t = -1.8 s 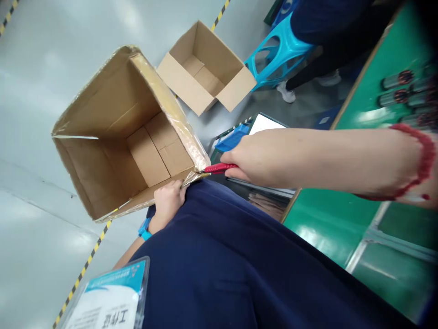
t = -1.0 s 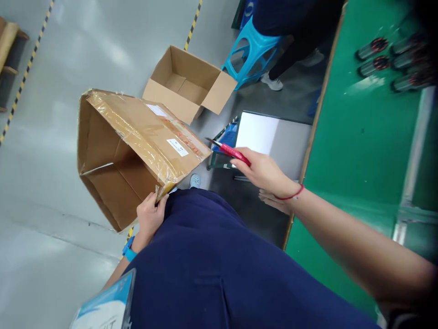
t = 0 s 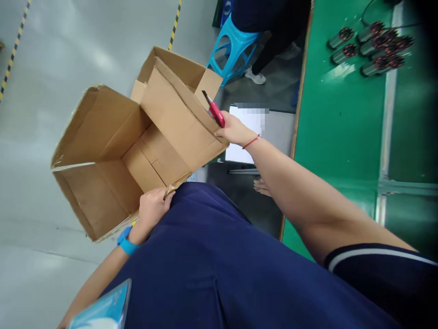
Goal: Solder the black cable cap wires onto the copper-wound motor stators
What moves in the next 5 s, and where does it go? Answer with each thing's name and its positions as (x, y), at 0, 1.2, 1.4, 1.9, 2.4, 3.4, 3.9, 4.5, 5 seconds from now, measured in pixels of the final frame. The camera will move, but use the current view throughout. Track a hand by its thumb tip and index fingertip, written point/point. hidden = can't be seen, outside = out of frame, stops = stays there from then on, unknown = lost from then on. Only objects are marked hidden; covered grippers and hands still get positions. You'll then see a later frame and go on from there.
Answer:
taped cardboard box with red print: (137, 151) (226, 58) hidden outside hidden outside outside outside outside
red utility knife: (216, 111) (262, 155) (350, 170) outside outside hidden hidden hidden hidden
left hand: (175, 186)/(171, 190) (156, 78)/(141, 101) unknown
right hand: (207, 135)/(200, 119) (257, 151)/(256, 152) (342, 164)/(334, 163) outside outside unknown

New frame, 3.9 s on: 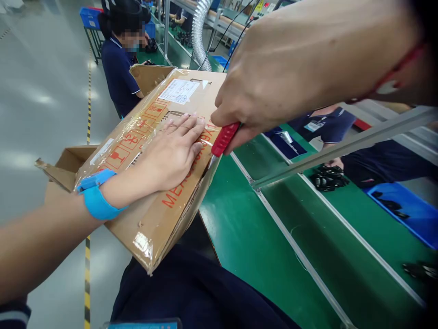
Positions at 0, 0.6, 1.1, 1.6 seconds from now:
taped cardboard box with red print: (154, 164) (156, 169) (159, 169) (178, 165)
red utility knife: (224, 140) (261, 67) (226, 166) (211, 188)
left hand: (201, 143)/(208, 124) (195, 146)/(200, 125) (179, 152)/(186, 129) (168, 152)/(180, 125)
right hand: (229, 141)/(248, 108) (264, 49)/(290, 33) (222, 168)/(223, 167) (211, 189)/(216, 193)

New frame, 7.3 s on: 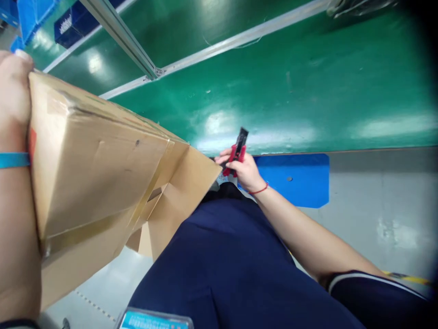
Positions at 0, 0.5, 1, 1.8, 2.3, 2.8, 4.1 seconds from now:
taped cardboard box with red print: (109, 183) (108, 172) (111, 208) (103, 195) stops
red utility knife: (236, 154) (181, 207) (151, 213) (202, 294) (188, 252) (141, 171) (60, 179)
right hand: (224, 161)/(219, 152) (172, 204)/(174, 193) (146, 208)/(151, 198) (209, 288)/(208, 286) (197, 257)/(198, 253) (129, 165)/(134, 165) (60, 179)/(65, 180)

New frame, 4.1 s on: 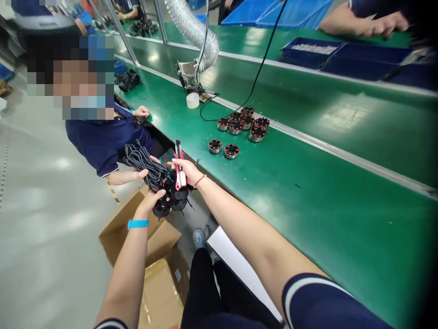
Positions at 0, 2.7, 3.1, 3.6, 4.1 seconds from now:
red utility knife: (179, 166) outside outside stops
bundle of black cables with caps: (163, 183) outside hidden outside outside
left hand: (168, 189)/(170, 178) outside outside (413, 278)/(377, 230) (411, 323)/(398, 274)
right hand: (173, 160)/(176, 168) outside outside outside/(427, 253) outside

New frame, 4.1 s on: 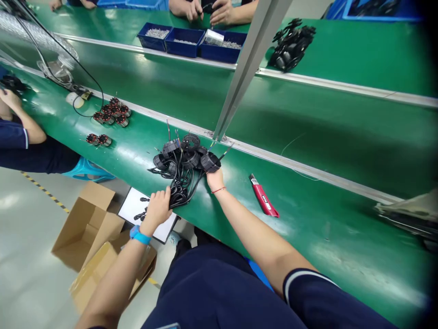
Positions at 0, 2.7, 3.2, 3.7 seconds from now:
red utility knife: (264, 196) hidden (89, 260) (67, 291)
plain cardboard box with open flaps: (86, 226) (53, 234) (24, 294) outside
bundle of black cables with caps: (183, 166) hidden hidden (85, 274)
left hand: (168, 206)/(166, 186) (70, 224)/(74, 223) unknown

